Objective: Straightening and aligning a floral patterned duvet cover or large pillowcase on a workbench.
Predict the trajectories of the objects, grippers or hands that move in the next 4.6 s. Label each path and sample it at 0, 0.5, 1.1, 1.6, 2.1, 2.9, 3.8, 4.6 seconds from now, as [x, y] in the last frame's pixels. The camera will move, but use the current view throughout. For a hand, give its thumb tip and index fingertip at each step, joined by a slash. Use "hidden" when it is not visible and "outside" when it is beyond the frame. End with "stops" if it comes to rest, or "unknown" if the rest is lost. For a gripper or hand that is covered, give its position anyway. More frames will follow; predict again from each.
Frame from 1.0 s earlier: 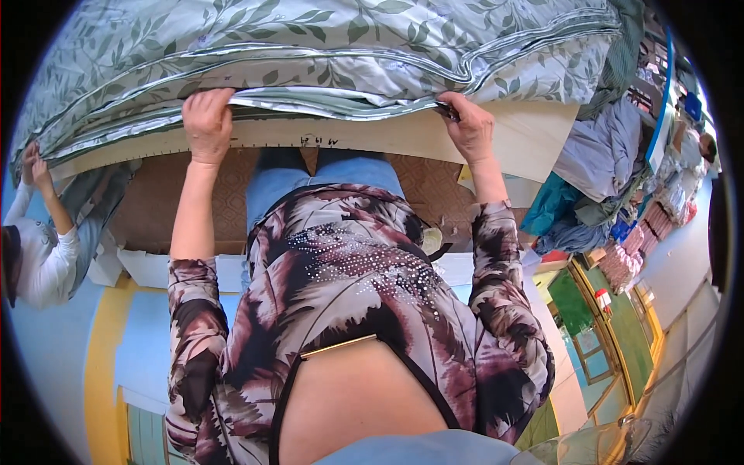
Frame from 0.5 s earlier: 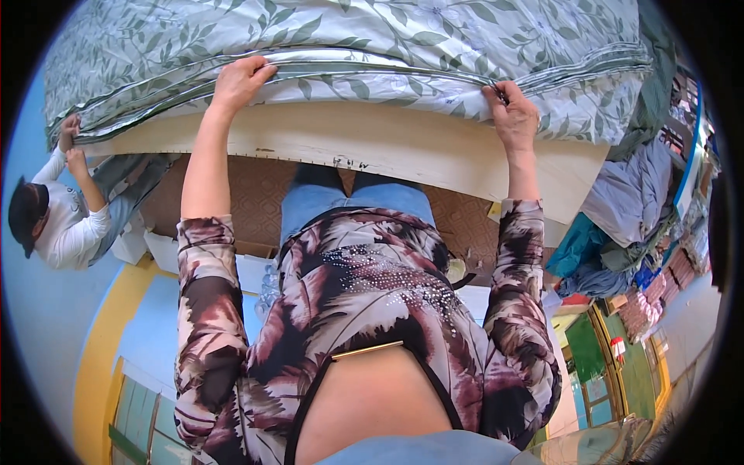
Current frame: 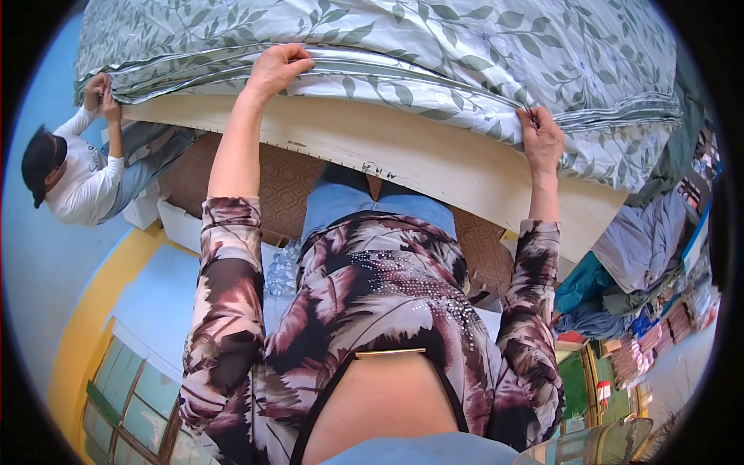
leaf-patterned duvet cover: [413, 41] [430, 34] [428, 8] [437, 6] outside outside outside outside
small black thread snips: [532, 117] [534, 117] [535, 114] [539, 115] [543, 116] hidden [221, 47] [208, 51]
left hand: [310, 62]/[304, 62] [255, 100]/[242, 96] [246, 72]/[240, 79] [230, 91]/[235, 96] [228, 127]/[218, 128] [225, 64]/[205, 63] [202, 66]/[201, 66] [204, 69]/[197, 71]
right hand: [520, 110]/[529, 115] [522, 107]/[530, 111] [524, 106]/[532, 113] [528, 107]/[534, 114] [531, 108]/[539, 116] [270, 99]/[267, 94] [213, 56]/[211, 56] [202, 55]/[207, 57]

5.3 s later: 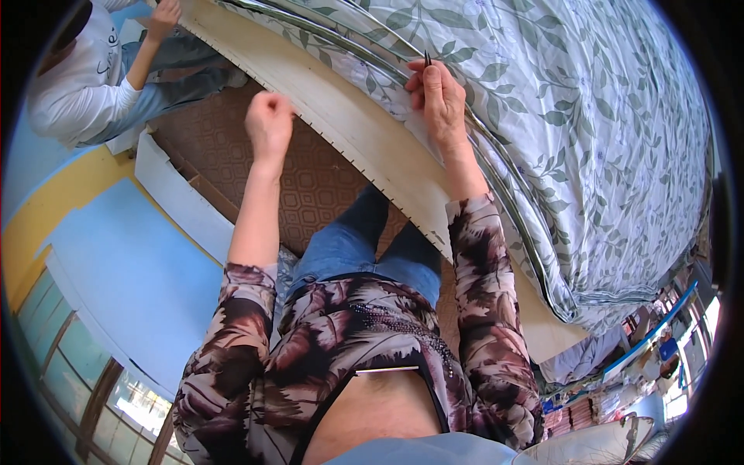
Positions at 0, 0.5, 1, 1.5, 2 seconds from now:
leaf-patterned duvet cover: [575, 134] [558, 91] [558, 75] [562, 70] [562, 81]
left hand: [287, 96]/[285, 95] [338, 79]/[309, 54] [333, 21]/[323, 31] [299, 41]/[303, 46] [325, 22]/[325, 28]

